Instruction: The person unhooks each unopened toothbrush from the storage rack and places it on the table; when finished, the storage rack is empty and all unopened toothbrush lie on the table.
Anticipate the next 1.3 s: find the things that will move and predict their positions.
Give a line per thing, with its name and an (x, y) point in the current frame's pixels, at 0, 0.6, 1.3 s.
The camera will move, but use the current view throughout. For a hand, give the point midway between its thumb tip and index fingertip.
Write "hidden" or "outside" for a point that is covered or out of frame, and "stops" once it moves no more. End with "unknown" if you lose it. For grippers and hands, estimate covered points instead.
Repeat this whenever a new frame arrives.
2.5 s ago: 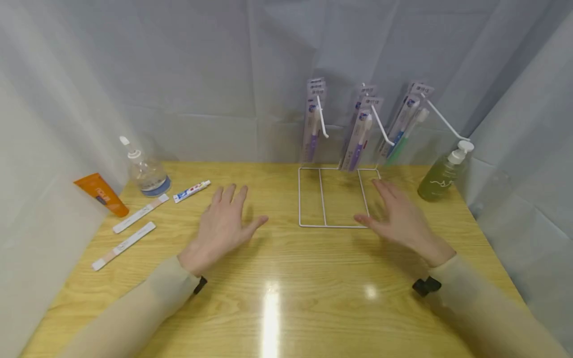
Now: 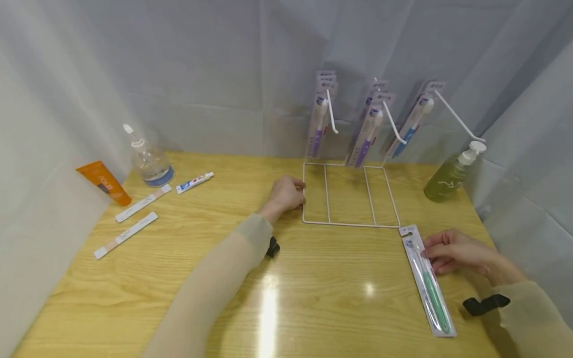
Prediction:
right hand: (408, 251) (410, 208) (405, 121)

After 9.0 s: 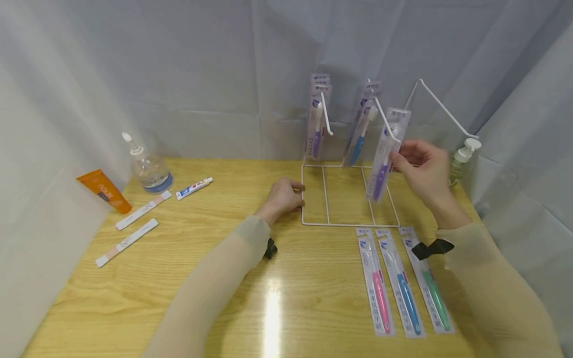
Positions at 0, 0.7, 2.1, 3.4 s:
purple toothbrush in package: (388, 156) (358, 250) (350, 280) (350, 280)
right hand: (381, 154) (351, 221) (348, 232) (358, 131)

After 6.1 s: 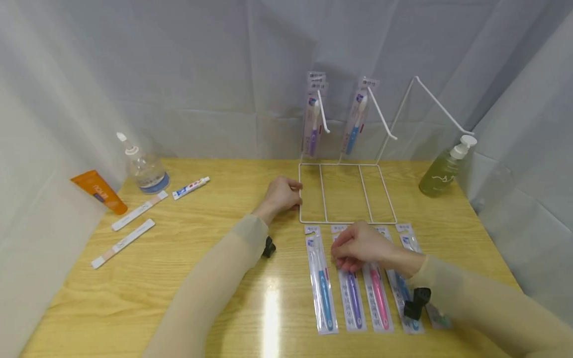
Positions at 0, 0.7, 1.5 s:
left hand: (294, 194) (323, 173) (345, 119)
right hand: (323, 249) (376, 197) (377, 202)

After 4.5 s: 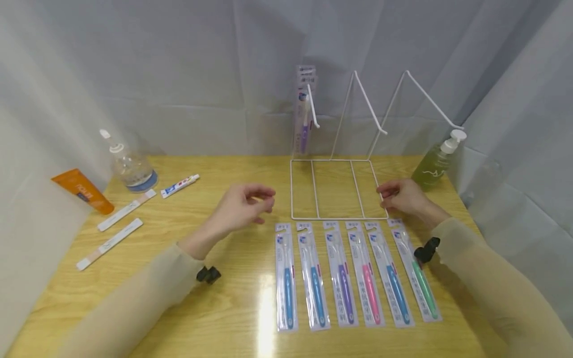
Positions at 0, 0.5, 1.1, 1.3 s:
purple toothbrush in package: (304, 117) (304, 117) (315, 116) (321, 128)
left hand: (268, 198) (285, 124) (304, 123) (309, 130)

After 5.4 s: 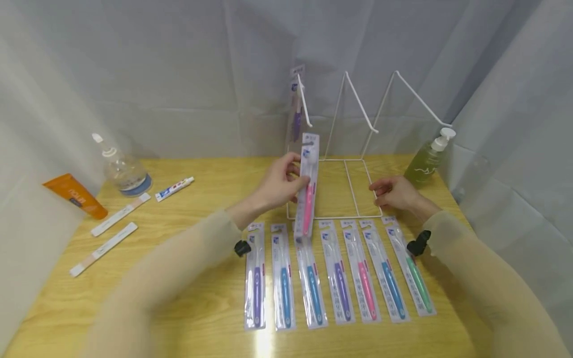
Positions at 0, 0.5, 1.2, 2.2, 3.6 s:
pink toothbrush in package: (307, 186) (237, 250) (230, 275) stops
purple toothbrush in package: (296, 104) (296, 104) (296, 104) (296, 104) (302, 151)
left hand: (300, 172) (236, 224) (228, 246) (252, 157) (292, 141)

